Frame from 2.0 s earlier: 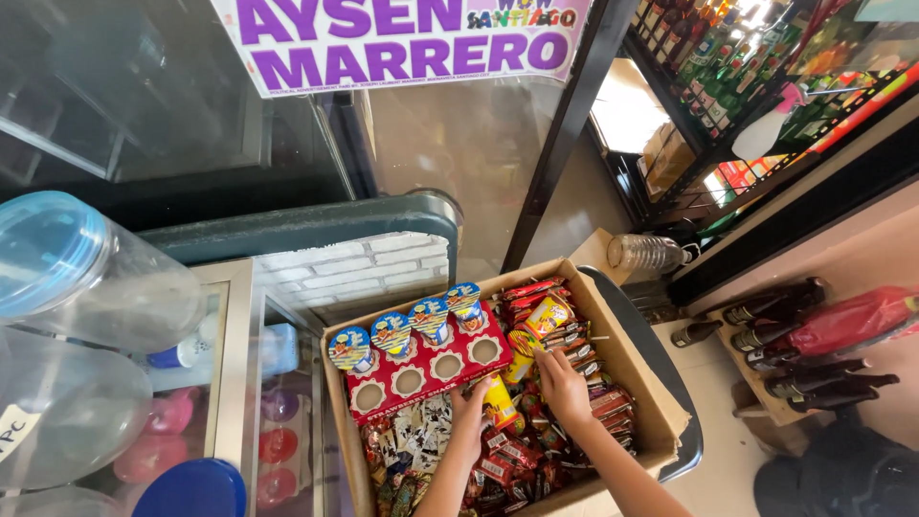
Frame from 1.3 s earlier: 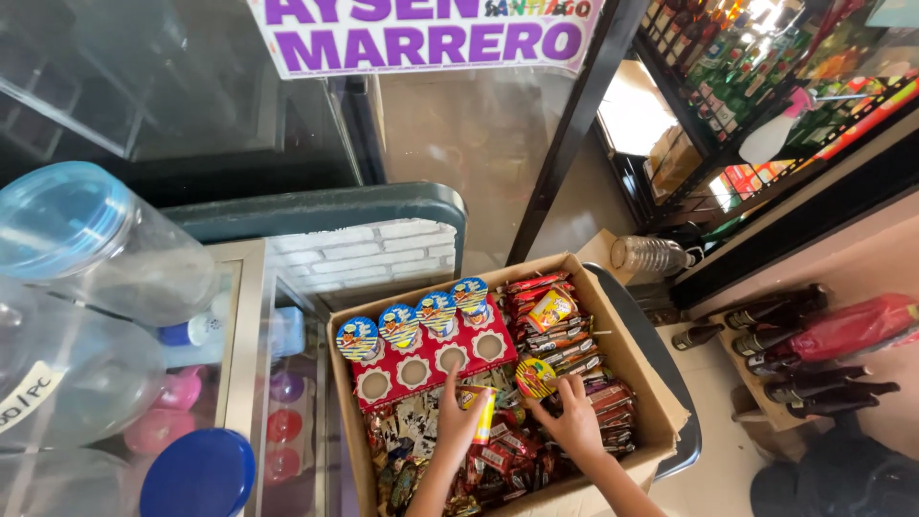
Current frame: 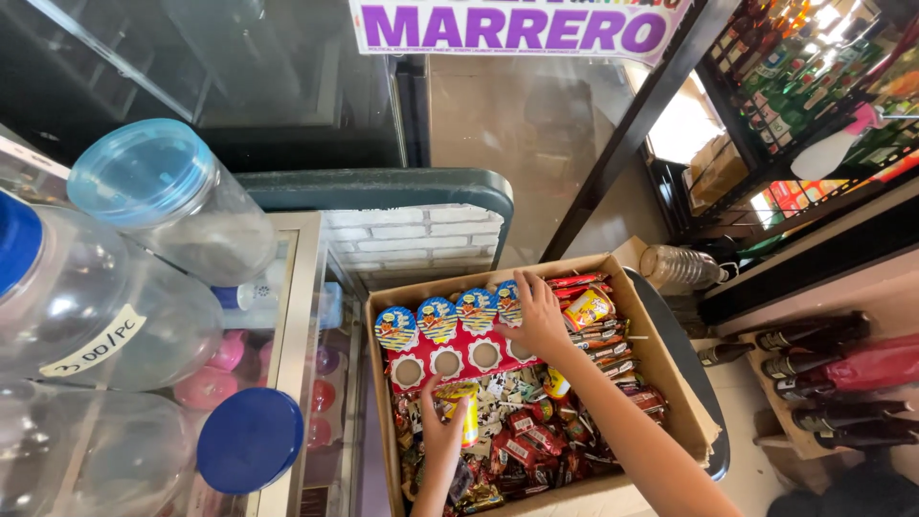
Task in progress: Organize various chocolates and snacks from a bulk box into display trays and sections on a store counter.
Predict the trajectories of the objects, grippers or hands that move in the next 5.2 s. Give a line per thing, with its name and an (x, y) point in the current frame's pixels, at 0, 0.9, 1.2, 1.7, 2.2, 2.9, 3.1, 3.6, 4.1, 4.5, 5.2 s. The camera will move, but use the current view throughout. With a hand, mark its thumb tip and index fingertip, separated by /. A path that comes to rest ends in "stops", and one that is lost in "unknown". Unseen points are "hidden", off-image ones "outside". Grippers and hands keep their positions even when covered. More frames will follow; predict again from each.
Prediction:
yellow Yum Yum snack cup: (461, 412) (446, 404) (473, 404) (505, 434) (503, 445) (457, 427) (425, 388) (410, 373) stops
yellow Yum Yum snack cup: (557, 381) (557, 381) (569, 367) (545, 424) (547, 424) (538, 417) (508, 387) (452, 363) stops
left hand: (466, 398)/(443, 376) (452, 404)/(423, 380) (489, 416)/(447, 383) (513, 446)/(486, 401) (512, 463)/(487, 415) (481, 437)/(445, 403) (447, 394)/(409, 363) (433, 380)/(396, 356) (432, 383)/(394, 355) (422, 397)/(406, 357) (430, 390)/(416, 361)
right hand: (497, 325)/(518, 273) (555, 324)/(577, 303) (559, 377)/(584, 351) (547, 445)/(553, 394) (534, 446)/(549, 394) (534, 440)/(537, 383) (509, 411)/(508, 354) (461, 385)/(451, 336) (458, 385)/(444, 335) (461, 388)/(447, 339) (454, 392)/(452, 347)

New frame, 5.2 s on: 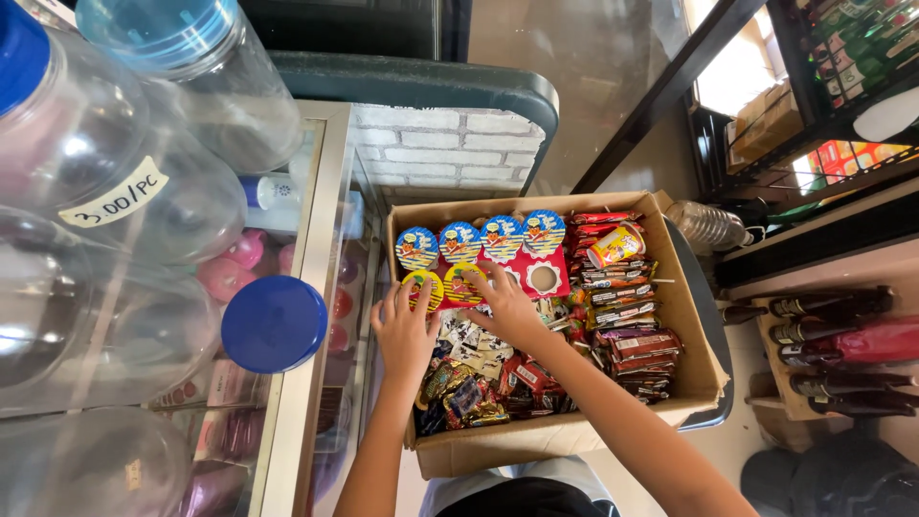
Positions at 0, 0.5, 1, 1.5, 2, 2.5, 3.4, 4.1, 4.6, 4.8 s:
yellow Yum Yum snack cup: (422, 290) (433, 290) (433, 290) (433, 290) (433, 290) (433, 290) (433, 290) (434, 288) (439, 292) (442, 296)
yellow Yum Yum snack cup: (464, 284) (477, 282) (477, 282) (477, 282) (477, 282) (477, 282) (477, 282) (477, 281) (479, 281) (484, 284)
yellow Yum Yum snack cup: (615, 247) (615, 247) (607, 251) (573, 282) (539, 332) (524, 281) stops
left hand: (437, 312)/(427, 281) (509, 314)/(511, 283) (567, 319)/(574, 294) (575, 295)/(553, 263) (542, 312)/(547, 308) (476, 342)/(477, 333) (436, 319)/(429, 310) (413, 314)/(424, 309) (421, 302)/(427, 293) (424, 302)/(426, 293)
right hand: (462, 316)/(464, 271) (574, 270)/(591, 251) (598, 249)/(634, 245) (558, 308)/(599, 272) (535, 360)/(544, 308) (509, 299)/(531, 273) (504, 300)/(544, 278) (566, 255)/(558, 264) stops

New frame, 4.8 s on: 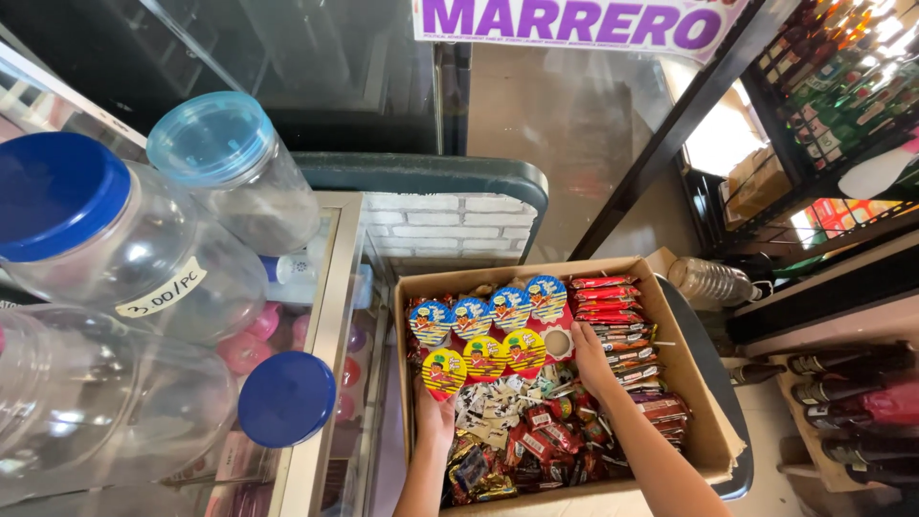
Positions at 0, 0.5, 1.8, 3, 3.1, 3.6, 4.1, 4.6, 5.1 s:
red display tray with blue-lidded snack cups: (491, 335) (509, 357) outside outside hidden hidden hidden hidden hidden
yellow Yum Yum snack cup: (444, 371) (458, 403) outside hidden hidden hidden hidden hidden hidden
yellow Yum Yum snack cup: (484, 358) (510, 389) outside hidden hidden hidden hidden hidden hidden
yellow Yum Yum snack cup: (524, 349) (553, 375) outside hidden hidden hidden hidden hidden hidden
left hand: (431, 372)/(433, 362) (418, 370)/(443, 361) outside unknown
right hand: (575, 324)/(563, 328) (602, 342)/(590, 340) (650, 464)/(616, 434) outside outside unknown

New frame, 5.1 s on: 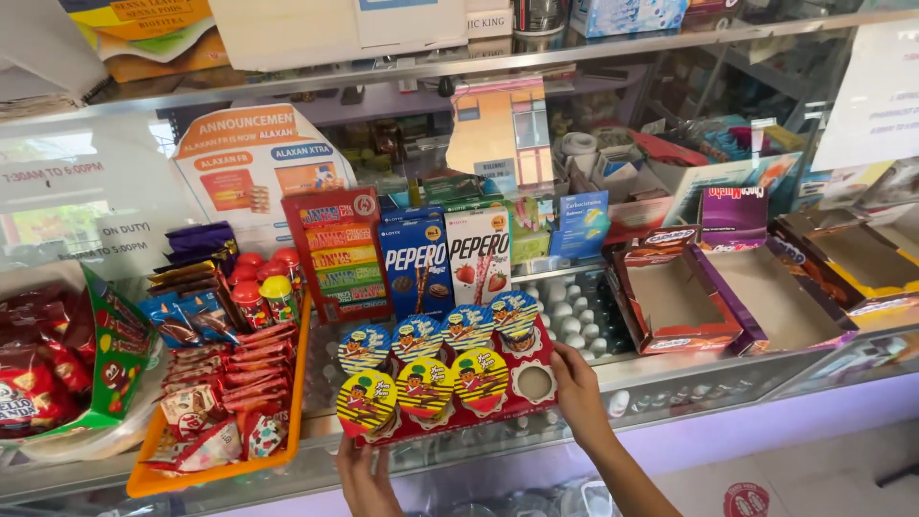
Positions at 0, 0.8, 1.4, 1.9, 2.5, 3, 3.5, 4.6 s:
red display tray with blue-lidded snack cups: (447, 369) (426, 368) (428, 373) (428, 373) (428, 373) (428, 373) hidden hidden
yellow Yum Yum snack cup: (366, 402) (345, 399) (350, 410) (350, 410) hidden hidden hidden hidden
yellow Yum Yum snack cup: (425, 388) (400, 387) (415, 405) (415, 405) hidden hidden hidden hidden
yellow Yum Yum snack cup: (480, 376) (456, 376) (472, 393) (472, 393) hidden hidden hidden hidden
red-brown Cloud 9 display box: (671, 297) (671, 297) (671, 297) (671, 297) (671, 297) (652, 324) (838, 417) outside
left hand: (361, 448)/(350, 430) (390, 441)/(333, 439) (415, 449)/(352, 455) (646, 497)/(626, 469) (715, 418)/(714, 395) (622, 381)/(617, 361) unknown
right hand: (554, 354)/(544, 345) (533, 358)/(527, 338) (552, 358)/(547, 338) (768, 432)/(747, 419) (876, 451)/(851, 437) (815, 434)/(790, 426) (903, 468)/(853, 425) outside

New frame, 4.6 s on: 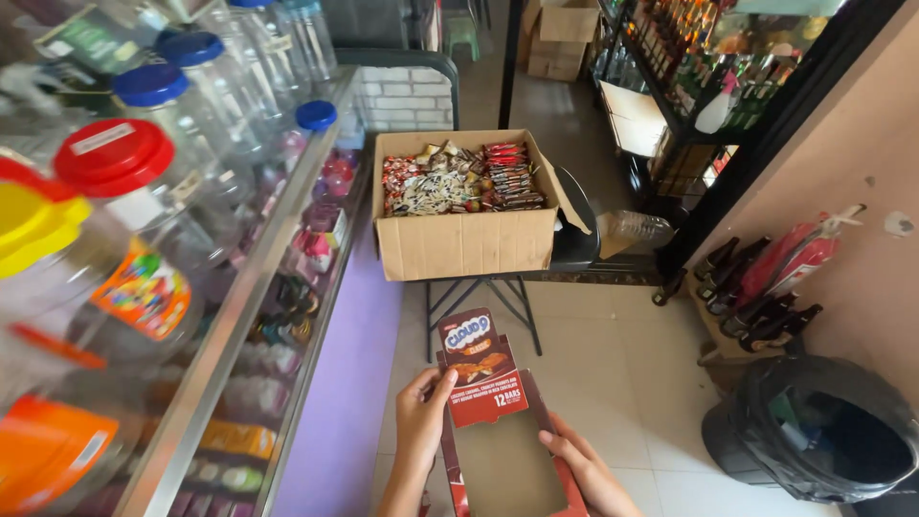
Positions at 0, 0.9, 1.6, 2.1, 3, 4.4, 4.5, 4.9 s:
red-brown Cloud 9 display box: (503, 448) (481, 204) (459, 234) (457, 205) stops
brown Cloud 9 chocolate bar: hidden hidden hidden hidden (522, 219) (444, 225) stops
bunch of brown Cloud 9 chocolate bars: hidden hidden hidden (526, 224) (518, 221) (454, 211) (453, 214) (466, 215)
left hand: (453, 371)/(458, 376) (453, 225)/(449, 223) (439, 250)/(434, 247) (480, 213)/(482, 200) (512, 224)/(510, 220) (438, 232)/(433, 232) stops
right hand: (547, 435)/(541, 417) (510, 209)/(513, 207) (486, 240)/(489, 232) (536, 236)/(532, 236) (532, 225)/(520, 209) (464, 215)/(457, 209) (466, 217)/(459, 212) (472, 224)/(469, 219)

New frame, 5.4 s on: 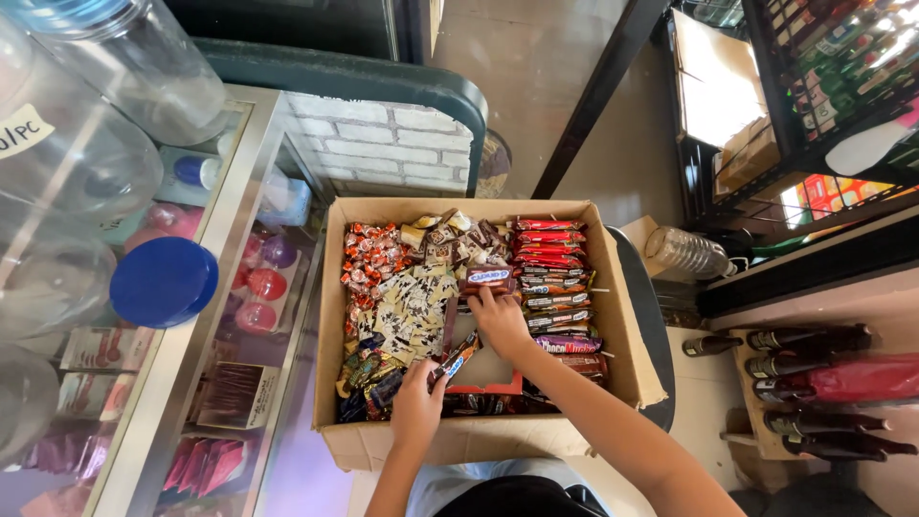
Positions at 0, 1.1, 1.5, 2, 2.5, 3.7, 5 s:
brown Cloud 9 chocolate bar: (457, 360) (448, 330) (458, 329) (457, 324) (471, 322) (453, 326) hidden
bunch of brown Cloud 9 chocolate bars: (475, 302) (453, 315) (455, 314) (455, 310) (464, 311) stops
brown Cloud 9 chocolate bar: hidden hidden hidden hidden hidden (612, 361) (420, 356)
left hand: (445, 375)/(436, 368) (435, 355)/(422, 329) (445, 344)/(444, 318) (439, 334)/(441, 319) (459, 338)/(459, 320) (552, 383)/(566, 359) (412, 373)/(417, 366)
right hand: (485, 316)/(476, 300) (469, 332)/(462, 325) (478, 338)/(468, 312) (488, 324)/(473, 304) (506, 322)/(501, 314) (621, 373)/(609, 360) (487, 336)/(476, 320)

